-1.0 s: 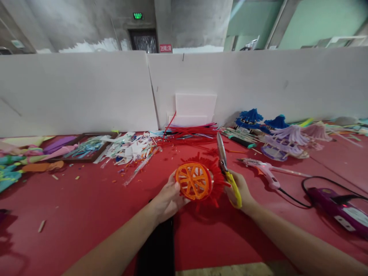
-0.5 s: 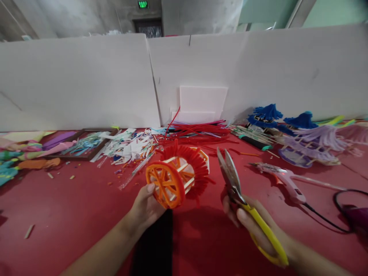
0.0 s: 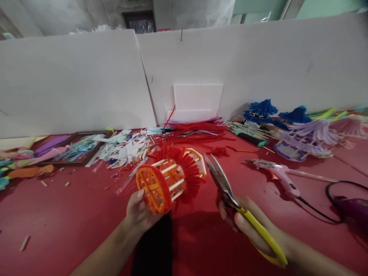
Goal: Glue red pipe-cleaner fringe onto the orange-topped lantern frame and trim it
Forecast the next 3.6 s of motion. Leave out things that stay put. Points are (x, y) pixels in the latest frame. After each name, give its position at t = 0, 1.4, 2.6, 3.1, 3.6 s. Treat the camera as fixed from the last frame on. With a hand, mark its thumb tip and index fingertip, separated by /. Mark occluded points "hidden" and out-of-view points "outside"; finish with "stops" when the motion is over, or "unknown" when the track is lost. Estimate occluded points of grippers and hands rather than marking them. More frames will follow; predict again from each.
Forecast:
orange-topped lantern frame with red fringe: (171, 179) (176, 183) stops
left hand: (142, 189)/(158, 182) (153, 195)/(172, 192) (155, 192)/(173, 189) stops
right hand: (232, 215)/(227, 222) (231, 223)/(222, 223) unknown

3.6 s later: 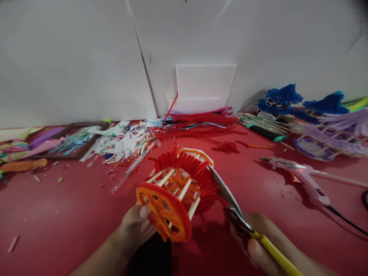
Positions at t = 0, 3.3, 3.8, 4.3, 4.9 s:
orange-topped lantern frame with red fringe: (177, 193) (173, 191) (176, 196) (182, 175) (208, 187)
yellow and red handled scissors: (246, 225) hidden hidden (249, 197) (299, 193)
left hand: (148, 208)/(174, 199) (132, 193)/(144, 165) (138, 197)/(147, 164) (157, 160)/(161, 159) (186, 153)/(182, 149)

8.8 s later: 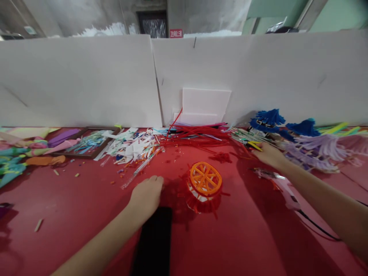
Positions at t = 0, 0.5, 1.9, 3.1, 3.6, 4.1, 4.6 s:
orange-topped lantern frame with red fringe: (205, 186) (205, 186) (209, 189) (202, 179) (204, 179) stops
left hand: (157, 189)/(163, 190) (183, 194)/(181, 172) (210, 173)/(208, 158) (197, 201)/(186, 160) (199, 199)/(193, 178) (211, 194)/(190, 160) (210, 191)/(190, 160)

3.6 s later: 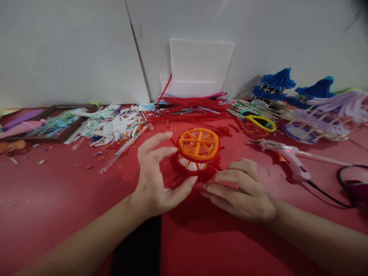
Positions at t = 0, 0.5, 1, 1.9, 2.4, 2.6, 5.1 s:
left hand: (191, 179)/(180, 150) (206, 172)/(177, 130) (205, 169)/(177, 130) (202, 168)/(178, 135) (196, 171)/(177, 138) (196, 176)/(176, 136) (199, 177)/(174, 136)
right hand: (207, 190)/(207, 188) (211, 187)/(217, 207) (207, 185)/(209, 190) (206, 182)/(209, 183) (214, 173)/(215, 175) (211, 180)/(210, 179) (209, 188)/(203, 193)

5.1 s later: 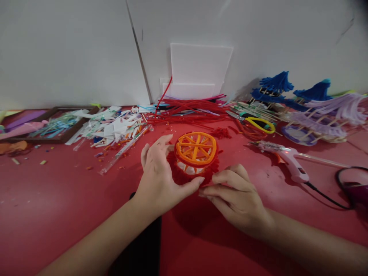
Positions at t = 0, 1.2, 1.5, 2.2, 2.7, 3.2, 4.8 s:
orange-topped lantern frame with red fringe: (196, 158) (192, 161) (194, 159) (194, 159) (195, 159) (194, 160) (188, 160)
left hand: (199, 178)/(173, 137) (186, 180)/(179, 136) (204, 181)/(176, 138) (200, 175)/(178, 138) stops
right hand: (208, 189)/(202, 194) (213, 191)/(212, 186) (212, 190)/(212, 189) (210, 191)/(206, 191) (212, 190)/(208, 195) (209, 192)/(208, 196) (211, 191)/(209, 187)

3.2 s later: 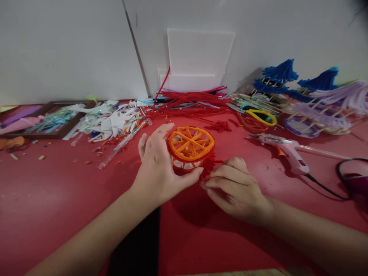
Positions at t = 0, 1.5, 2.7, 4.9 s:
orange-topped lantern frame with red fringe: (192, 153) (186, 153) (187, 151) (184, 150)
right hand: (207, 184)/(206, 188) (209, 183)/(207, 179) (206, 182)/(204, 188) (205, 179)/(200, 183)

